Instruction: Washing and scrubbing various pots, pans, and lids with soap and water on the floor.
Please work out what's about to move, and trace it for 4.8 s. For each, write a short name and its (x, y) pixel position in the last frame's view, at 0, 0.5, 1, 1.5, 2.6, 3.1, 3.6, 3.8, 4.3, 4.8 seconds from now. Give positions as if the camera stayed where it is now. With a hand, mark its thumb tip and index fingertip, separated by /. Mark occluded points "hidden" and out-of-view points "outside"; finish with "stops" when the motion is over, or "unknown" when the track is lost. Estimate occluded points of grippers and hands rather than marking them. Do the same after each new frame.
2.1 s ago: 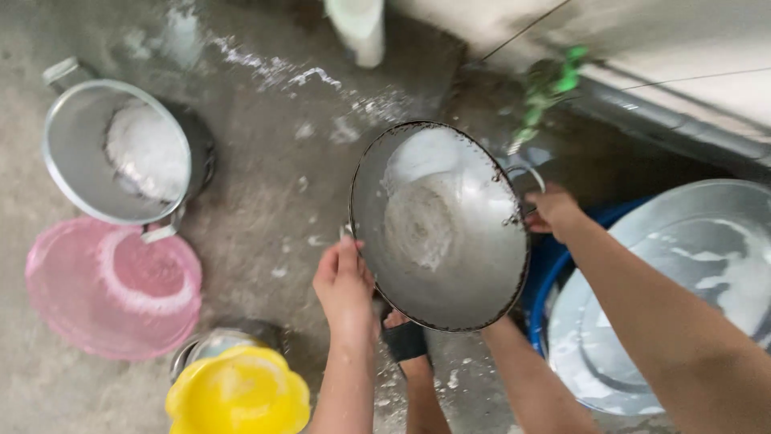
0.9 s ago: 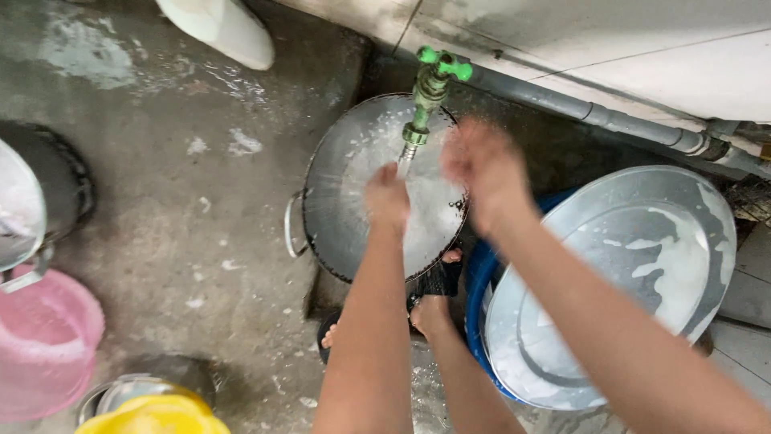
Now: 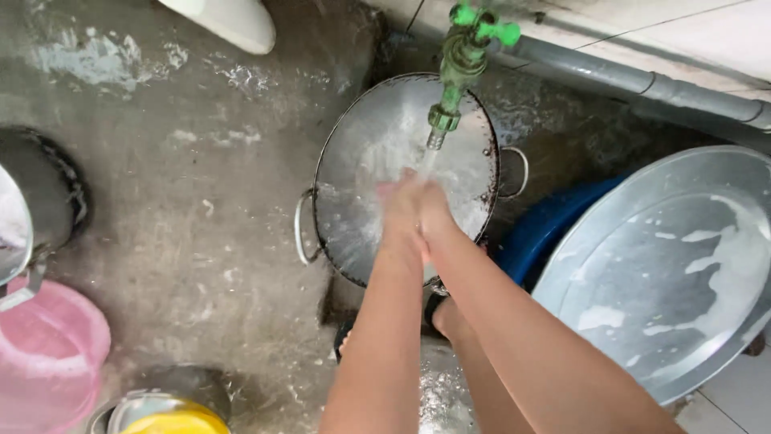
metal wok with two handles: (406, 178) (406, 178) (397, 171) (476, 249) (298, 372) (274, 367) (356, 250) (345, 246) (346, 234) (381, 249)
left hand: (422, 180)/(421, 179) (399, 183)/(395, 172) (278, 207)/(263, 214) (292, 254)/(303, 257) outside outside (264, 255)/(255, 246) (413, 196)/(400, 179) (431, 164)/(419, 147) (235, 257)/(223, 252)
right hand: (411, 180)/(404, 182) (414, 198)/(434, 189) (504, 163)/(511, 161) (585, 142)/(580, 126) (424, 201)/(424, 189) (452, 184)/(440, 189) (527, 168)/(521, 191) (519, 173)/(511, 194) (517, 171)/(505, 188) (525, 169)/(511, 182)

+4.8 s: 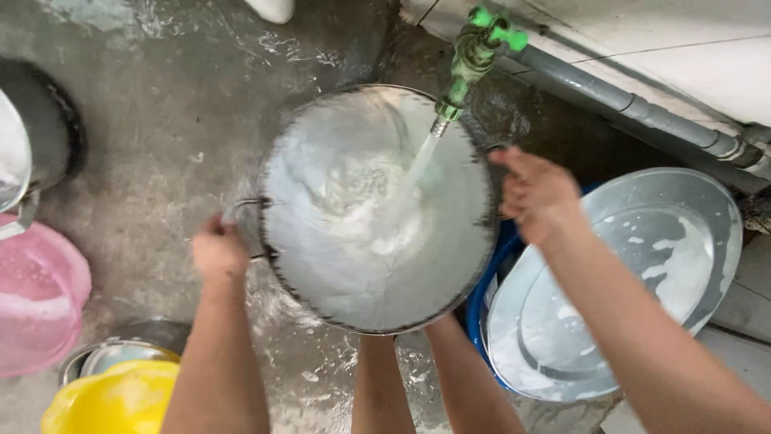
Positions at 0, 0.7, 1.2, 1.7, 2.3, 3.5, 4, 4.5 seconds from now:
metal wok with two handles: (379, 209) (418, 266) (349, 307) (305, 266) (338, 158) (387, 290) (290, 298) (261, 238)
left hand: (232, 219)/(220, 214) (225, 258)/(232, 256) unknown
right hand: (513, 151)/(500, 162) (550, 169)/(540, 161) (439, 187)/(437, 195) (444, 137)/(398, 150) (508, 93)/(496, 83) (475, 173)/(467, 170) (391, 173)/(381, 170) (424, 121)/(390, 123)

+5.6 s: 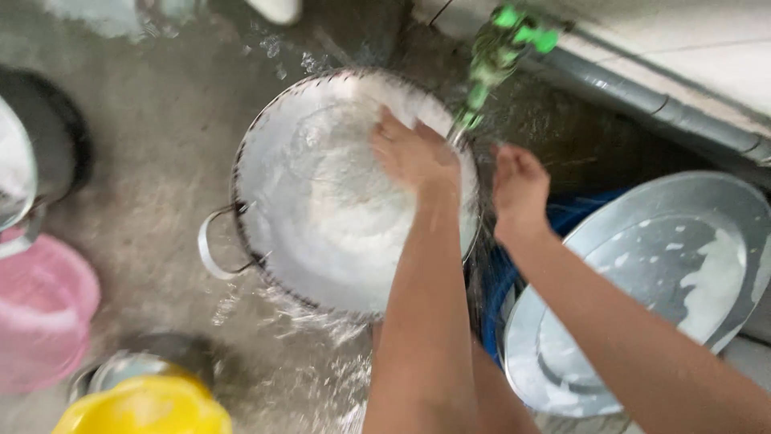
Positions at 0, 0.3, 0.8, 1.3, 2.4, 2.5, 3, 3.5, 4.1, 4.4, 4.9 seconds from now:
metal wok with two handles: (355, 195) (357, 181) (329, 191) (317, 192) (402, 304) (371, 303) (338, 308) (434, 314) (427, 226) (366, 248) (409, 338)
left hand: (416, 123)/(383, 105) (487, 131)/(470, 123) (475, 141)/(446, 159) (212, 231)/(152, 231) (228, 365)/(256, 357) (205, 413)/(237, 406) outside (290, 382)/(280, 362) (302, 277)/(300, 265) (238, 334)/(236, 320) (232, 366)/(207, 323)
right hand: (505, 154)/(498, 154) (500, 139)/(492, 143) (455, 132)/(459, 134) (466, 165)/(456, 159) (507, 197)/(501, 183) (480, 191)/(474, 180) (451, 190)/(431, 203) (542, 234)/(529, 218) (537, 192)/(531, 177) (486, 171)/(479, 166) (536, 184)/(515, 201)

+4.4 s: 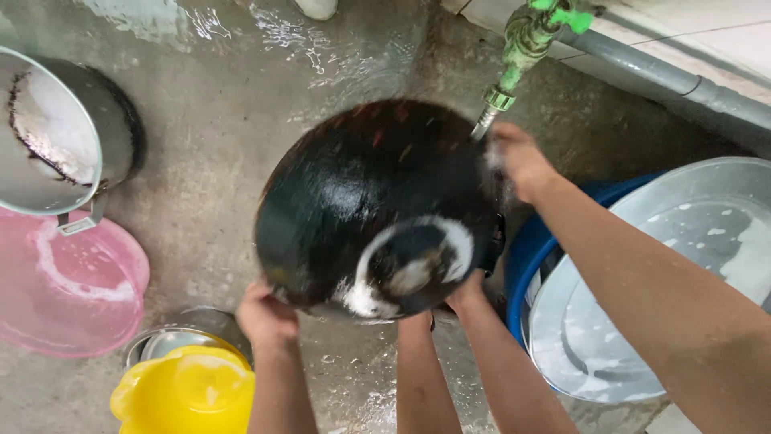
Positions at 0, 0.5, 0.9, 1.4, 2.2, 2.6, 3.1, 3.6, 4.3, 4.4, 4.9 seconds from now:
metal wok with two handles: (379, 211) (418, 285) (405, 203) (386, 198) (415, 185) (447, 158) (421, 148) (359, 190) (367, 179) (375, 182) (381, 173)
pink plastic colander: (67, 286) (67, 286) (67, 286) (67, 286) (67, 286) (109, 285) (162, 360) stops
left hand: (263, 285)/(261, 273) (256, 306)/(235, 269) (276, 263)/(273, 247) (263, 259)/(265, 255) (186, 278)/(169, 277) (197, 295)/(204, 294) (271, 260)/(261, 249) (407, 187)/(403, 152) (241, 240)/(257, 249) (244, 243)/(259, 252) (262, 238)/(281, 254)
right hand: (500, 139)/(492, 134) (542, 143)/(521, 160) (542, 187)/(538, 147) (520, 148)/(515, 132) (525, 136)/(528, 120) (556, 126)/(562, 114) (534, 130)/(541, 116) (492, 150)/(485, 143) (469, 118)/(474, 110) (470, 112)/(477, 97) (477, 107)/(476, 96)

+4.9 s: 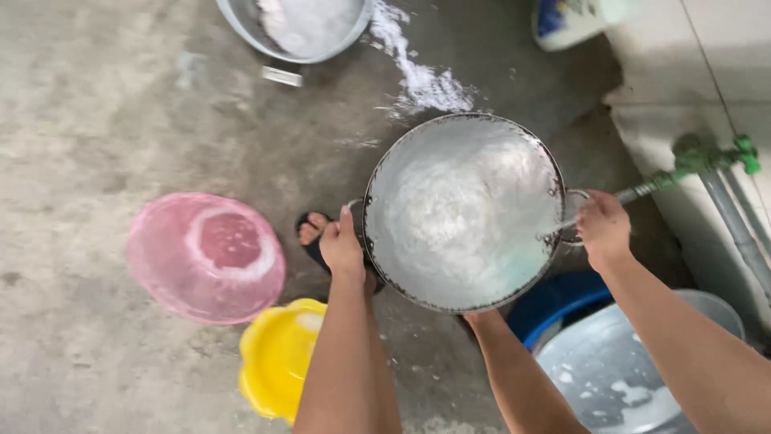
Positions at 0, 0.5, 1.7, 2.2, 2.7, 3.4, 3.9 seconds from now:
metal wok with two handles: (464, 212) (242, 220) (90, 63) (49, 51) (47, 31) (72, 73) (72, 73)
aluminium pot with blackened base: (296, 24) (296, 24) outside (315, 32) (322, 62) (471, 205) (497, 211)
left hand: (345, 217)/(350, 239) (46, 261)/(72, 285) outside outside outside (227, 194)/(241, 191) (440, 223)/(435, 227)
right hand: (586, 205)/(583, 196) (387, 178)/(385, 155) (329, 116)/(344, 71) (360, 125)/(364, 113) (363, 152)/(365, 145) (489, 239)/(484, 240) (500, 230)/(493, 220)

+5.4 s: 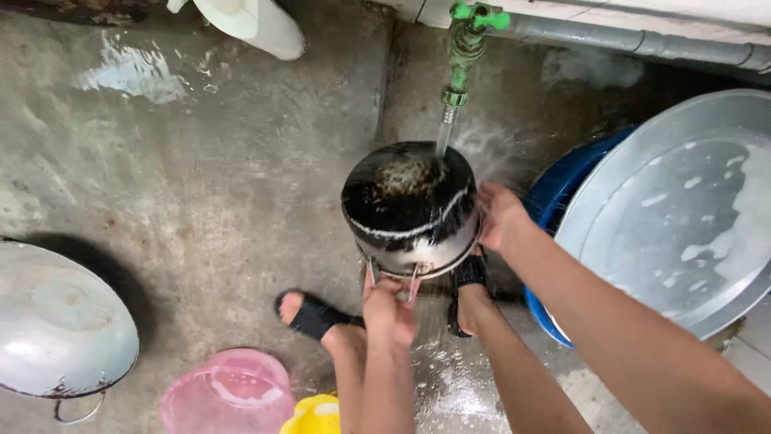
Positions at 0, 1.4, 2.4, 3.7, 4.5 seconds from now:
aluminium pot with blackened base: (412, 209) (541, 259) (505, 250) (508, 219) (496, 260)
green tap handle: (481, 17) (481, 17) (481, 17) (481, 17) (536, 112)
left hand: (398, 283)/(376, 256) (458, 226)/(443, 195) (516, 191)/(500, 193) (437, 212)/(418, 192) (565, 101)/(498, 91)
right hand: (482, 182)/(457, 186) (623, 281)/(638, 278) (534, 254)/(527, 246) (581, 242)/(574, 248) (556, 287)/(543, 293)

